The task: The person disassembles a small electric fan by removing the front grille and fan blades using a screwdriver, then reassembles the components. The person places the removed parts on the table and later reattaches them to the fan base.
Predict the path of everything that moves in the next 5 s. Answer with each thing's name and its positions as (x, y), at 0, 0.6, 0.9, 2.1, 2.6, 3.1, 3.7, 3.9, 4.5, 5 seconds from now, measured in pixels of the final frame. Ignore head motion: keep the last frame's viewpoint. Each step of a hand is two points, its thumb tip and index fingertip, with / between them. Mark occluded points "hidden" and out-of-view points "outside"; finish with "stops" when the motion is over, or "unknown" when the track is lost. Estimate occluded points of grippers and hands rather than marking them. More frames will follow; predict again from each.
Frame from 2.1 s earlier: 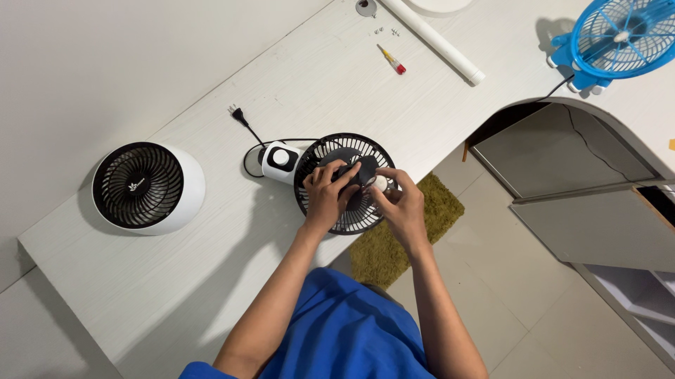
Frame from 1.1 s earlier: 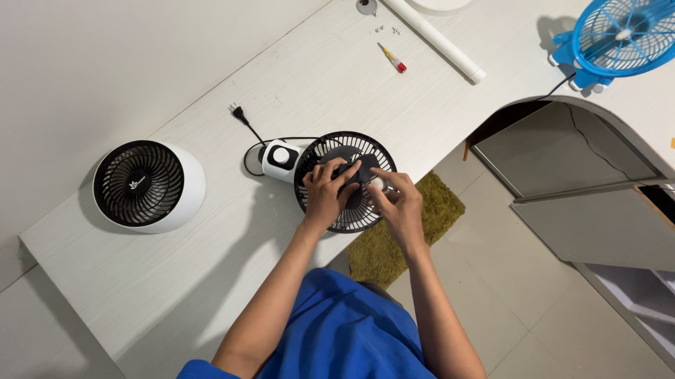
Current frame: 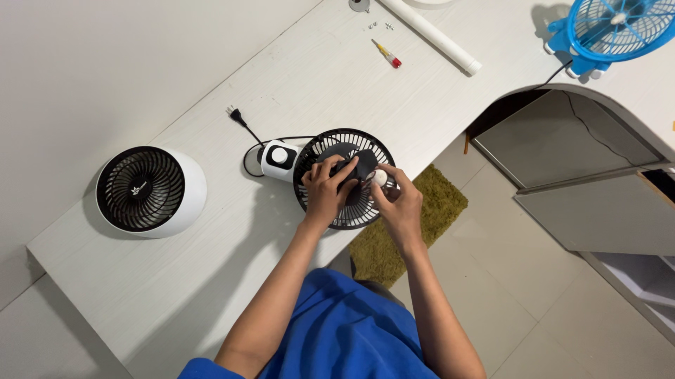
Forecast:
red and white handled screwdriver: (378, 178) (376, 182) (376, 182) (435, 236) (415, 244) (404, 182) (393, 163) (393, 179) (384, 211) (399, 231)
left hand: (356, 182)/(358, 162) (357, 182)/(359, 162) (357, 183)/(359, 163) (394, 220)/(399, 213) (393, 223)/(397, 220) (363, 191)/(359, 156) (347, 183)/(359, 162) (345, 181)/(359, 162) (342, 180)/(357, 164) (345, 181)/(346, 159)
right hand: (373, 184)/(378, 167) (367, 187)/(373, 167) (368, 187)/(375, 168) (463, 245)/(461, 239) (418, 253)/(418, 259) (394, 187)/(399, 193) (387, 168)/(388, 173) (388, 183)/(389, 188) (376, 211)/(379, 222) (393, 241)/(397, 232)

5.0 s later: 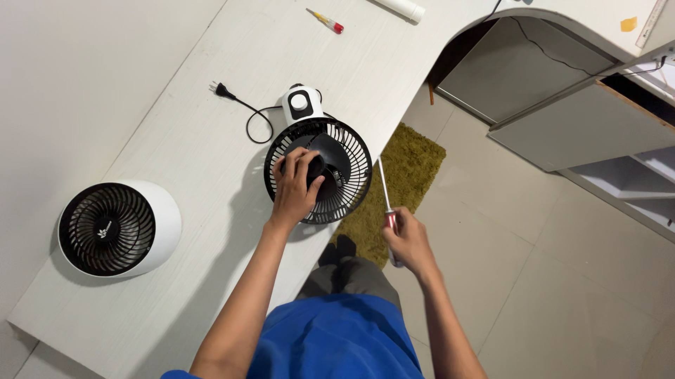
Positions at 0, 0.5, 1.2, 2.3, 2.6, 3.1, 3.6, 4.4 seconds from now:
red and white handled screwdriver: (389, 214) (373, 210) (356, 184) (351, 174) (350, 173) (349, 173) (345, 173) (342, 170)
left hand: (322, 178)/(317, 155) (325, 178)/(320, 157) (325, 176)/(323, 155) (326, 176)/(326, 154) stops
right hand: (385, 225)/(387, 215) (375, 223)/(377, 206) (347, 187)/(355, 177) (340, 177)/(349, 168) (341, 177)/(349, 168) (339, 177)/(347, 167) (336, 176)/(347, 166) (337, 164)/(354, 153)

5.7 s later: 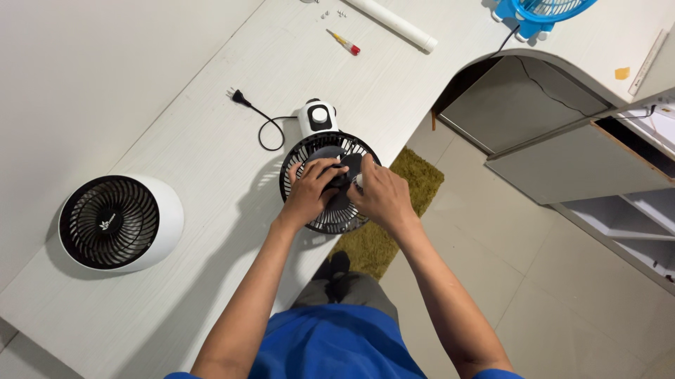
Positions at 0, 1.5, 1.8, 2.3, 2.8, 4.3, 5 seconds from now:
right hand: (350, 181)/(368, 168) (360, 190)/(358, 170) (361, 188)/(358, 175) (360, 186)/(357, 171) (358, 186)/(354, 173) (366, 180)/(358, 166) (363, 181)/(359, 167)

